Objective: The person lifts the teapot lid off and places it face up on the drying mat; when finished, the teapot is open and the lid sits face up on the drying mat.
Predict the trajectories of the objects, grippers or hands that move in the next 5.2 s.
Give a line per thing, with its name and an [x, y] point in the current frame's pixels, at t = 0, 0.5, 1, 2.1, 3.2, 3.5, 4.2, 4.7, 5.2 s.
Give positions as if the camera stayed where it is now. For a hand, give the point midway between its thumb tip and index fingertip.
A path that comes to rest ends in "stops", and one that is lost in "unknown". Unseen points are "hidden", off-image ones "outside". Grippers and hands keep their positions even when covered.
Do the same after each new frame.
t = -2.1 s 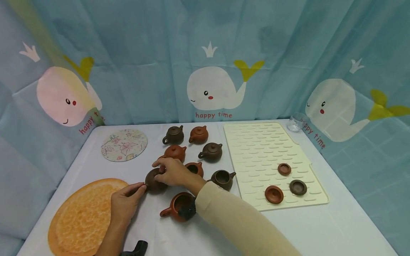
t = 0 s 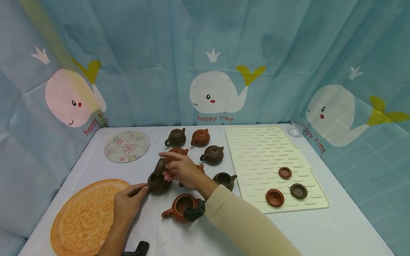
dark brown teapot lid: [161, 166] [174, 163] [187, 162] [236, 164] [267, 169] [267, 173] [265, 177] stops
left hand: [141, 187] [141, 187] [141, 187] [141, 188] [142, 188] [142, 188] [142, 188] [140, 187] [132, 174]
right hand: [157, 161] [166, 159] [180, 163] [230, 165] [263, 169] [263, 174] [261, 178] [263, 177] [274, 158]

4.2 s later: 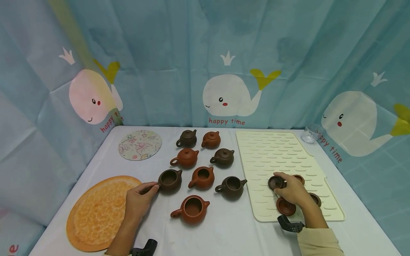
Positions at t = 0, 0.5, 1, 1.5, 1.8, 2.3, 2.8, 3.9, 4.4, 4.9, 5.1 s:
left hand: [152, 186] [151, 185] [144, 173] [162, 150] [178, 145] [196, 143] [207, 147] [210, 157] stops
right hand: [272, 184] [273, 183] [286, 164] [280, 153] [270, 151] [254, 145] [236, 143] [222, 150] stops

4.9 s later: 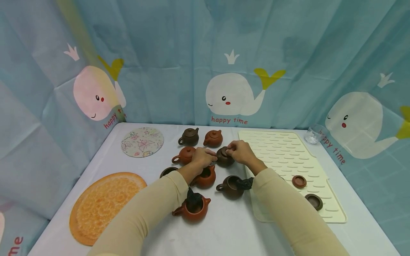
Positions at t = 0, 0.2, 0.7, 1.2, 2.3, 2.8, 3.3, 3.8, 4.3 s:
small dark brown teapot lid: [225, 152] [226, 151] [227, 149] [232, 147] [254, 144] [268, 146] [284, 153] [288, 159] [291, 165]
right hand: [223, 151] [225, 151] [225, 144] [225, 144] [248, 146] [263, 148] [278, 154] [283, 160] [286, 166]

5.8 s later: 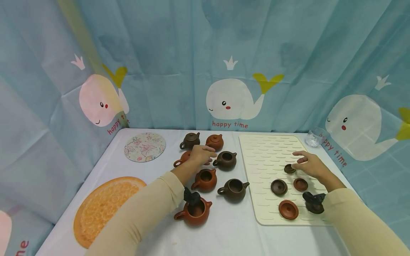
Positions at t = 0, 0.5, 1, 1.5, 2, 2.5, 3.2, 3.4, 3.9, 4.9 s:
left hand: [212, 153] [203, 144] [187, 143] [176, 148] [171, 152] [171, 155] [174, 160] stops
right hand: [290, 160] [291, 155] [288, 150] [276, 149] [257, 148] [238, 144] [209, 144] [205, 144] [194, 149] [184, 153]

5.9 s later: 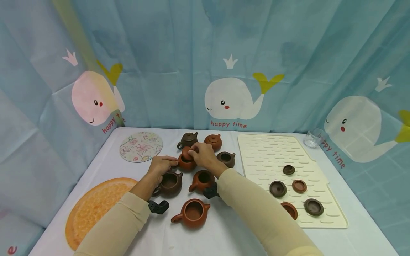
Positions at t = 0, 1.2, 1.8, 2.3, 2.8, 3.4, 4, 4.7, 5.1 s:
red clay teapot lid: [188, 154] [192, 151] [199, 147] [217, 145] [237, 146] [255, 151] [264, 160] [267, 166] [267, 167]
right hand: [185, 152] [189, 146] [194, 145] [212, 145] [232, 146] [251, 151] [261, 159] [263, 167] [264, 166]

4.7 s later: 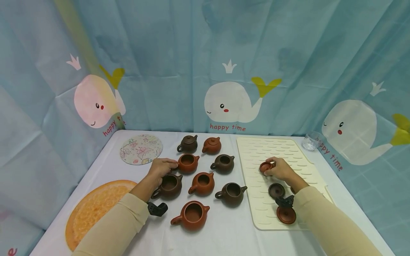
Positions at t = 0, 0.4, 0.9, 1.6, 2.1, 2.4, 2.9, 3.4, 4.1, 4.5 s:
left hand: [172, 165] [172, 164] [169, 155] [184, 139] [197, 139] [200, 139] [201, 141] [201, 143] [201, 147] [201, 147]
right hand: [262, 169] [262, 168] [267, 156] [261, 142] [244, 135] [232, 134] [219, 137] [213, 137] [209, 137] [209, 138]

